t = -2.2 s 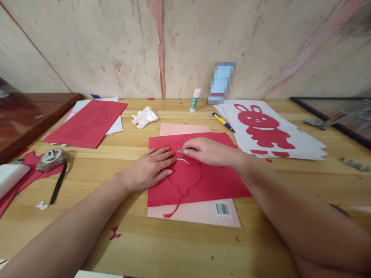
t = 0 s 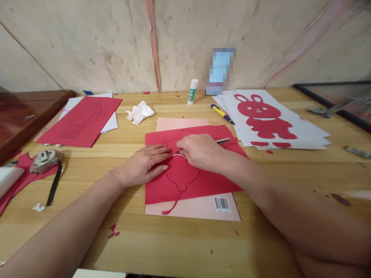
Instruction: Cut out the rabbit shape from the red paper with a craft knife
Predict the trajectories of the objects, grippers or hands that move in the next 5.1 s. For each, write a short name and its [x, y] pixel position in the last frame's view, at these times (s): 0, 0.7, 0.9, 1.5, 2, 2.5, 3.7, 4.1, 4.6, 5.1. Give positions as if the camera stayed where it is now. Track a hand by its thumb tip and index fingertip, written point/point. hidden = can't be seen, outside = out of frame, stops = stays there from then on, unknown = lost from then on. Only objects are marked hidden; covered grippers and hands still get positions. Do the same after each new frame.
slim metal craft knife: [206, 144] [207, 145] [208, 144] [205, 147] [205, 147] [206, 149] [209, 152] [209, 152] [210, 149] [207, 150]
left hand: [167, 167]/[174, 157] [171, 170]/[175, 156] [172, 172]/[176, 157] stops

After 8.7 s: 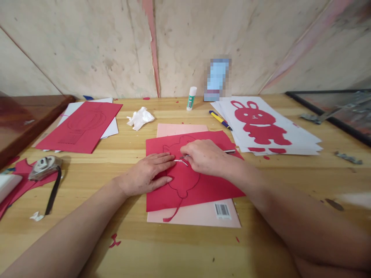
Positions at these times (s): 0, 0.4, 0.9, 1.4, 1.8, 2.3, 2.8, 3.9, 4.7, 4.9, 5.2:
red paper with rabbit outline: [194, 168] [194, 168] [193, 168] [192, 170] [191, 167] [192, 170] [173, 129] [180, 150] [183, 147] [186, 149] [185, 151]
slim metal craft knife: [208, 154] [203, 154] [197, 156] [203, 138] [219, 131] [218, 131] [232, 109] [224, 135] [218, 113] [205, 141] [199, 148]
left hand: [171, 180]/[177, 163] [165, 171]/[171, 160] [156, 160]/[164, 155] [158, 159]/[157, 144] [156, 159]/[150, 140] [160, 157]/[160, 157] [136, 124]/[133, 123] [158, 165]/[149, 160] [155, 160]/[153, 153] [156, 157]/[157, 146] [173, 173]/[177, 162]
right hand: [188, 158]/[188, 162] [184, 156]/[185, 160] [180, 158]/[179, 164] [190, 138]/[187, 141] [211, 145]/[216, 133] [209, 140]/[212, 133] [213, 118]/[220, 112] [204, 131]/[204, 125] [215, 113]/[213, 120] [190, 133]/[194, 143] [185, 147]/[184, 150]

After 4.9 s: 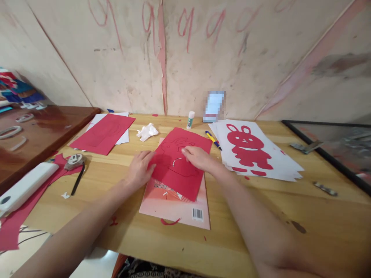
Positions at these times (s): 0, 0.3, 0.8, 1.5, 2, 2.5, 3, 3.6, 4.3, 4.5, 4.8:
slim metal craft knife: [194, 157] [189, 162] [189, 164] [191, 165] stops
left hand: [155, 164]/[157, 155] [166, 178]/[171, 170] [168, 184]/[171, 175] stops
right hand: [183, 149]/[186, 157] [178, 159]/[178, 162] [176, 163]/[175, 167] [178, 164]/[177, 169] [179, 166]/[175, 170] stops

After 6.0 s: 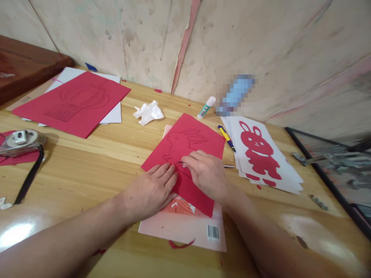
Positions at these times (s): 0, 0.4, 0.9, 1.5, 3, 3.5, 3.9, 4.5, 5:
slim metal craft knife: [208, 165] [200, 160] [200, 162] [201, 161] [202, 161] [197, 170] stops
left hand: [175, 193]/[177, 175] [175, 193]/[174, 176] [177, 192]/[175, 176] [176, 192]/[176, 177] [173, 191]/[173, 176] [171, 194]/[170, 178] [172, 194]/[171, 175] stops
right hand: [190, 162]/[185, 167] [184, 161]/[181, 167] [186, 163]/[181, 168] [186, 163]/[181, 168] [186, 161]/[182, 165] [180, 165]/[176, 169] stops

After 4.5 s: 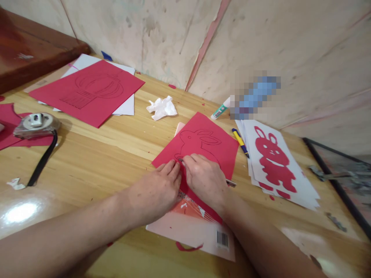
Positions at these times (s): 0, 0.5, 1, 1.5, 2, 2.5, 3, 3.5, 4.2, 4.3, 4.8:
slim metal craft knife: [208, 173] [208, 174] [209, 175] [210, 174] [212, 174] [216, 172] [218, 168] [217, 166] [210, 171] [211, 171] [217, 169]
right hand: [191, 164]/[185, 166] [191, 166]/[184, 168] [191, 167]/[184, 169] [192, 166]/[185, 169] [194, 166]/[187, 169] [196, 166]/[190, 170] [201, 167]/[193, 171] [196, 165]/[194, 171] [192, 166]/[186, 169] [192, 165]/[188, 169] [196, 162]/[193, 166]

